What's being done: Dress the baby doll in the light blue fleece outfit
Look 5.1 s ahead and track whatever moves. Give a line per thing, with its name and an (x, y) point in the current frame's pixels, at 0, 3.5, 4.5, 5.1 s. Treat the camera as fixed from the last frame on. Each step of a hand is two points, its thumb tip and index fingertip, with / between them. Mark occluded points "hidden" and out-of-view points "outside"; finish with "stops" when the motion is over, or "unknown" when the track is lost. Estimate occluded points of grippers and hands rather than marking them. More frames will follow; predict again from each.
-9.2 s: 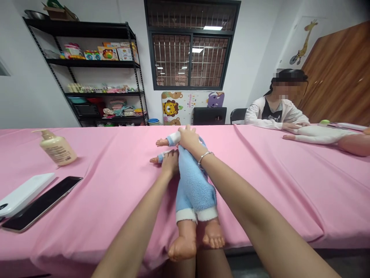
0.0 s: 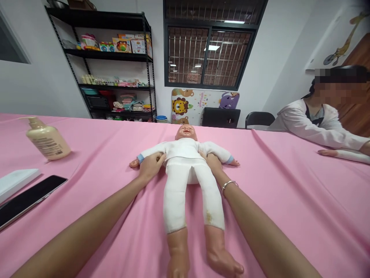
light blue fleece overalls: hidden outside (180, 226) (181, 212)
left hand: (167, 156)/(163, 163) outside/(173, 249) (181, 183)/(184, 181) (170, 171)/(172, 165)
right hand: (200, 155)/(202, 159) outside (193, 216)/(180, 200) (192, 204)/(184, 180)

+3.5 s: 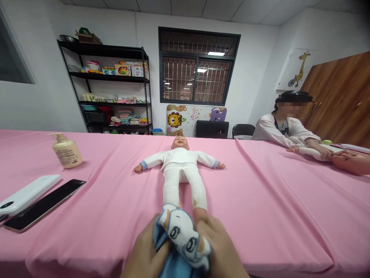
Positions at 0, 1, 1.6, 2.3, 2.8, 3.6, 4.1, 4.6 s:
baby doll in white clothes: (181, 164) (181, 164) (181, 164) (181, 164) (181, 164) (181, 164) (180, 155) (177, 156)
light blue fleece overalls: (180, 243) (177, 208) (177, 196) (180, 196) (181, 199) (182, 196) (184, 194) (187, 181)
left hand: (174, 236)/(172, 219) (177, 177)/(179, 178) (169, 167)/(170, 165) (170, 166)/(173, 169) (171, 169)/(174, 170) (164, 167)/(159, 163) (178, 179)/(177, 171) (174, 179)/(171, 169)
right hand: (190, 243)/(187, 249) (187, 201)/(177, 191) (185, 189)/(179, 175) (185, 179)/(181, 174) (181, 185)/(177, 169) (194, 175)/(188, 171) (194, 170)/(191, 167) (200, 160)/(197, 157)

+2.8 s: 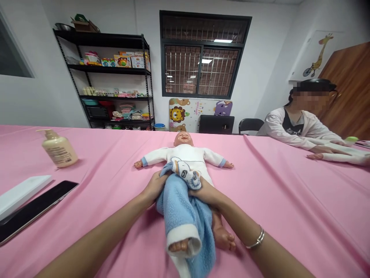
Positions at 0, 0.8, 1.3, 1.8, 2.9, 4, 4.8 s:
light blue fleece overalls: (185, 207) (186, 201) (189, 200) (192, 186) (183, 203) (184, 197) (189, 188)
left hand: (174, 171)/(177, 171) (165, 168)/(160, 163) (182, 184)/(180, 173) (177, 184)/(173, 170) (201, 227)/(203, 233) (197, 159)/(193, 157) (189, 165)/(188, 162)
right hand: (185, 191)/(181, 171) (200, 178)/(193, 173) (200, 172)/(196, 167) (209, 163)/(204, 157) unknown

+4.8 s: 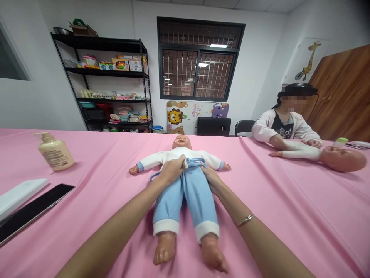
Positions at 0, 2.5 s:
baby doll in white clothes: (183, 164) (184, 173)
light blue fleece overalls: (185, 189) (192, 203)
left hand: (185, 167)/(184, 164) (165, 188)/(159, 186)
right hand: (198, 166)/(195, 166) (206, 168)/(198, 168)

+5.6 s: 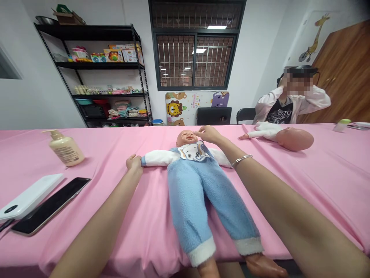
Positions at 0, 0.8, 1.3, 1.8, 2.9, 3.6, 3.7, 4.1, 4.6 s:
light blue fleece overalls: (202, 187) (196, 187) (193, 186) (195, 187) (196, 186) (193, 182) (193, 181) (195, 183) (197, 186)
left hand: (142, 159)/(138, 155) (170, 155)/(168, 161) (172, 161)/(167, 166) (175, 160)/(172, 166) (171, 174)/(176, 170) (162, 162)/(166, 160) (165, 155)/(169, 152) (208, 155)/(209, 156) (206, 153)/(205, 145)
right hand: (192, 135)/(198, 138) (206, 160)/(208, 167) (210, 159)/(209, 164) (210, 158)/(205, 156) (211, 169)/(212, 169) (211, 157)/(213, 158) (209, 158)/(210, 159) (214, 150)/(216, 152) (227, 155)/(232, 148)

